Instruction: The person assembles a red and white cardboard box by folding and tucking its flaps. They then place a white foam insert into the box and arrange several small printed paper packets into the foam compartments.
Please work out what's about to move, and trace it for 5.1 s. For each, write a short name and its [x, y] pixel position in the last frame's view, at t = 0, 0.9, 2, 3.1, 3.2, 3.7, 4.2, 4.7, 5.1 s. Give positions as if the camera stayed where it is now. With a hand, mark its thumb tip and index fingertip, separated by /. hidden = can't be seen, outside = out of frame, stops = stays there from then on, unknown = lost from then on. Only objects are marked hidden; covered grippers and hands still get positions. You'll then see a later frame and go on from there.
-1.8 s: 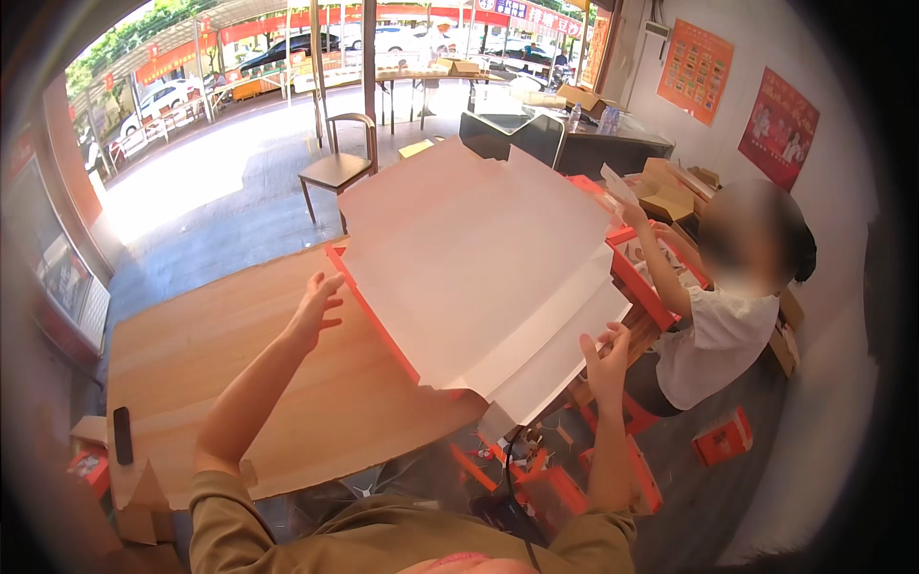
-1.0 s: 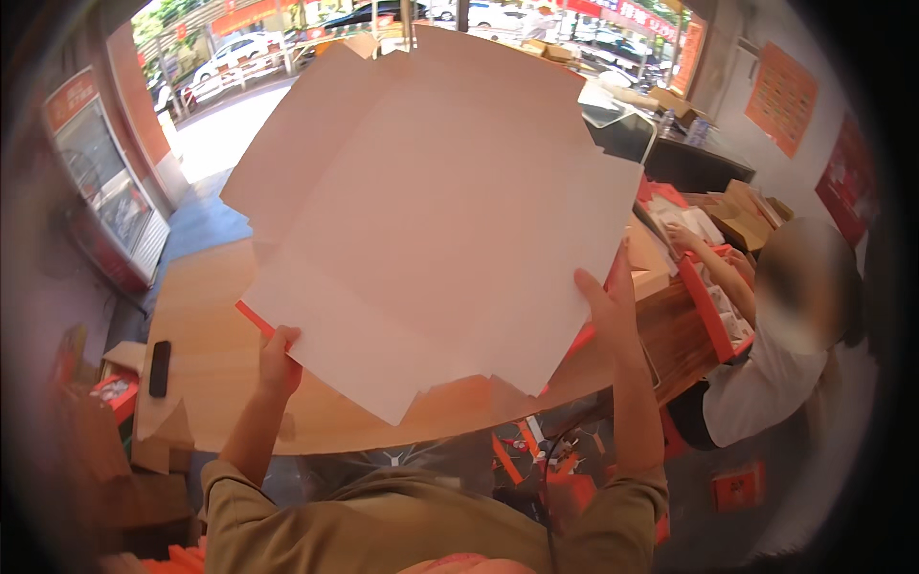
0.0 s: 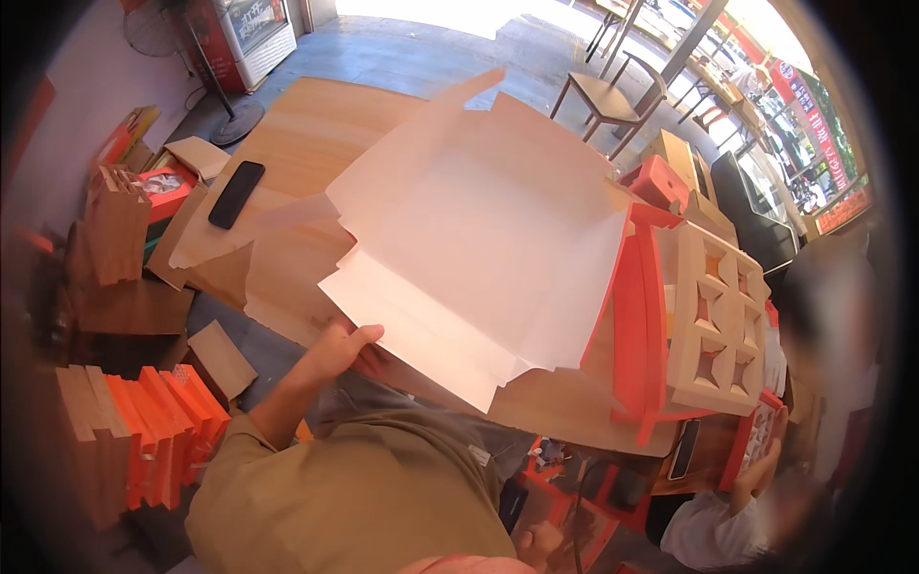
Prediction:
red and white cardboard box: [474, 241] [461, 177] [464, 181] [490, 224] [494, 226] [506, 243] [506, 250] stops
left hand: [375, 324]/[376, 316] [318, 145]/[307, 129] [369, 248]/[370, 226] [385, 313]/[403, 268] [385, 315]/[406, 270] [386, 324]/[398, 291] [402, 329]/[400, 297] [428, 329]/[439, 268] [415, 332]/[420, 305]
right hand: [535, 521]/[539, 529] [623, 258]/[626, 257] [534, 271]/[550, 244] [518, 339]/[542, 307] [509, 343]/[531, 307] [520, 358]/[531, 340] [514, 363]/[535, 338] [509, 353]/[531, 319] [502, 356]/[526, 356]

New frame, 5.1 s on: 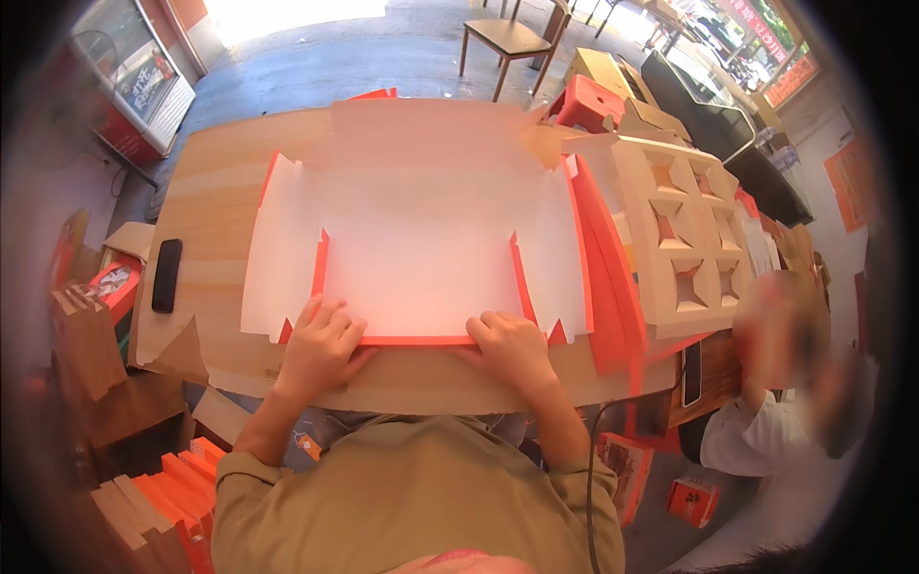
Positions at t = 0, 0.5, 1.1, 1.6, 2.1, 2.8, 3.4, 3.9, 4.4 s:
red and white cardboard box: [419, 237] [421, 234] [426, 254] [410, 250] [416, 262] [419, 260] [417, 253] [417, 254] [427, 244]
left hand: [366, 349]/[360, 324] [380, 352]/[366, 326] [342, 375]/[337, 332] [381, 88]/[381, 92] [393, 156]/[375, 149] [407, 172]/[410, 165] [436, 175]/[417, 148] stops
right hand: [460, 345]/[484, 337] [442, 351]/[456, 339] [428, 371]/[447, 358] [427, 369]/[447, 356] [422, 370]/[440, 356] [419, 369]/[439, 359] [403, 349]/[423, 338] [406, 346]/[410, 297] [529, 171]/[544, 178]

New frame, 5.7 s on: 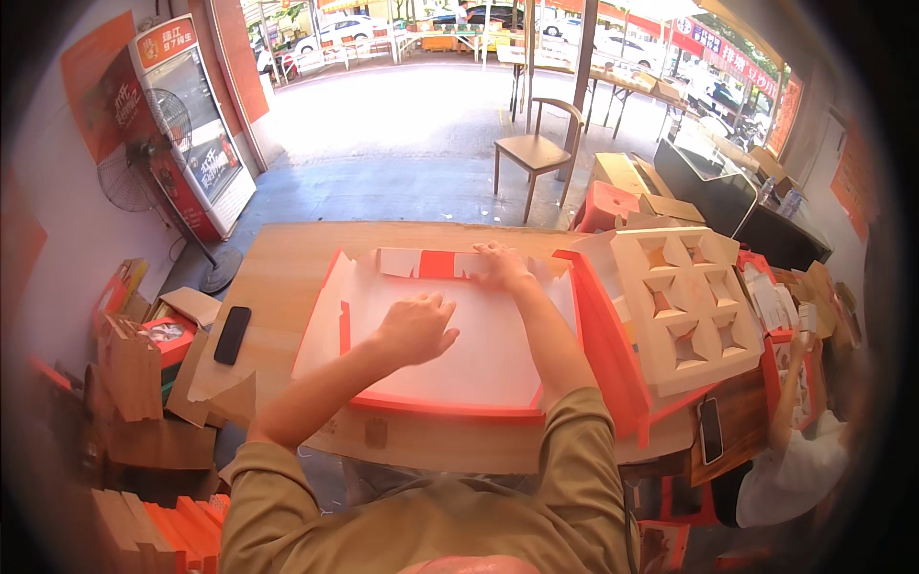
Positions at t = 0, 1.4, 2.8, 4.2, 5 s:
red and white cardboard box: [438, 337] [419, 359] [432, 381] [428, 365] [429, 361]
left hand: [443, 333]/[439, 312] [370, 289]/[366, 271] [397, 300]/[387, 291] [372, 460]/[390, 440] [386, 438]/[383, 437]
right hand: [471, 276]/[475, 247] [487, 368]/[498, 297] [474, 289]/[462, 284] [488, 444]/[475, 430] [479, 436]/[470, 432]

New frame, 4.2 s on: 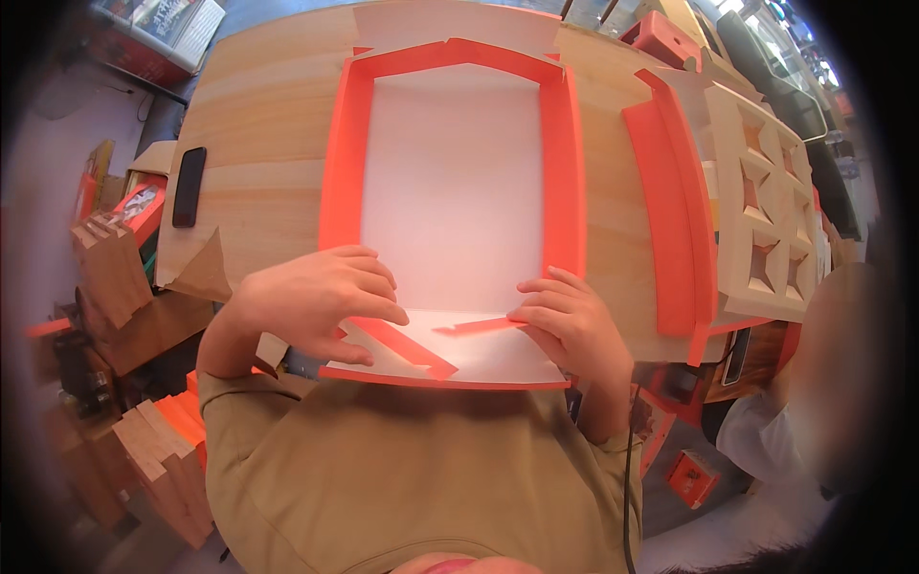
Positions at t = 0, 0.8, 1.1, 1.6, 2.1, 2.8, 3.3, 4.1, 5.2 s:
red and white cardboard box: [452, 201] [453, 190] [456, 188] [458, 193] [456, 188] [455, 195] [458, 191] [456, 181] [459, 167]
left hand: [372, 343]/[395, 314] [390, 296]/[386, 294] [379, 292]/[384, 281] [360, 288]/[392, 275] [366, 294]/[406, 283] [358, 295]/[382, 293] [299, 327]/[339, 263] [346, 319]/[341, 288] [351, 300]/[341, 274]
right hand: [525, 320]/[511, 303] [511, 300]/[501, 295] [528, 297]/[519, 284] [559, 352]/[556, 321] [554, 343]/[532, 311] [541, 346]/[538, 311] [534, 330]/[560, 281] [521, 343]/[536, 307] [524, 311]/[552, 261]

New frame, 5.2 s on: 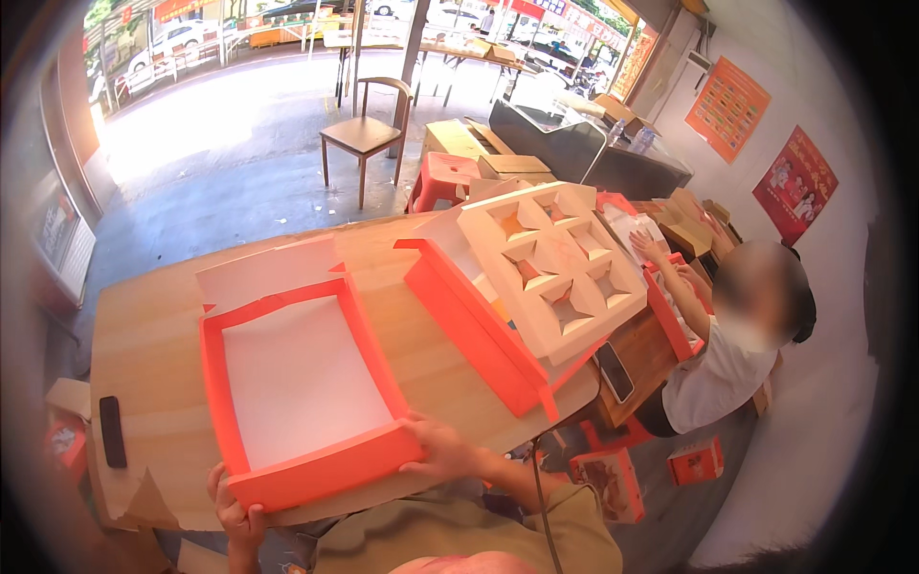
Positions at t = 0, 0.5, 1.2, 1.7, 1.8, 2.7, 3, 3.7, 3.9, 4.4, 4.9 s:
red and white cardboard box: [302, 380] [302, 381] [301, 379] [302, 385] [302, 386] [306, 386] [308, 389] [320, 416] [331, 424] stops
left hand: [269, 502]/[255, 486] [255, 491]/[232, 471] [293, 469]/[283, 473] [300, 467]/[292, 472] [301, 467]/[294, 471] [309, 492]/[289, 486] [312, 493]/[288, 484] [318, 526]/[297, 507] [262, 448]/[244, 423] [231, 305]/[214, 289] [233, 353]/[212, 306]
right hand: [400, 462]/[397, 418] [388, 471]/[393, 416] [369, 477]/[369, 443] [370, 485]/[356, 452] [370, 486]/[355, 453] [371, 467]/[380, 456] [382, 464]/[396, 455] [405, 479]/[422, 469] [412, 501]/[433, 487] [372, 300]/[388, 265] [375, 314]/[366, 275]

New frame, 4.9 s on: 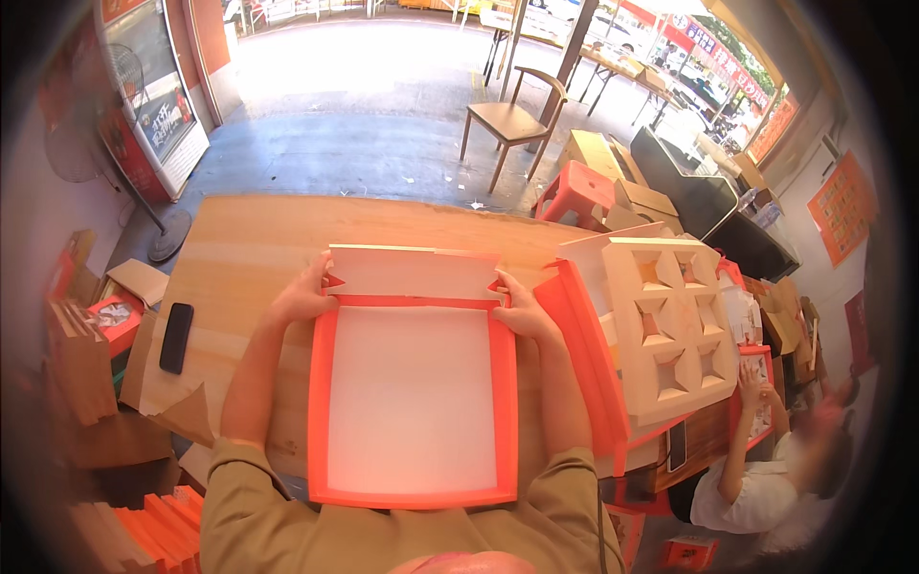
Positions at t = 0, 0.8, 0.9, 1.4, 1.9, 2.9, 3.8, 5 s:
left hand: [336, 302]/[328, 249] [342, 289]/[337, 287] [339, 289]/[333, 287] [339, 289]/[338, 287] [340, 292]/[349, 283] [332, 325]/[351, 299] [355, 310]/[352, 315] [402, 304]/[396, 305]
right hand: [493, 311]/[495, 270] [481, 305]/[476, 293] [477, 306]/[471, 290] [471, 301]/[467, 292] [476, 303]/[468, 289] [494, 334]/[487, 283] [454, 323]/[455, 281] [455, 313]/[445, 281]

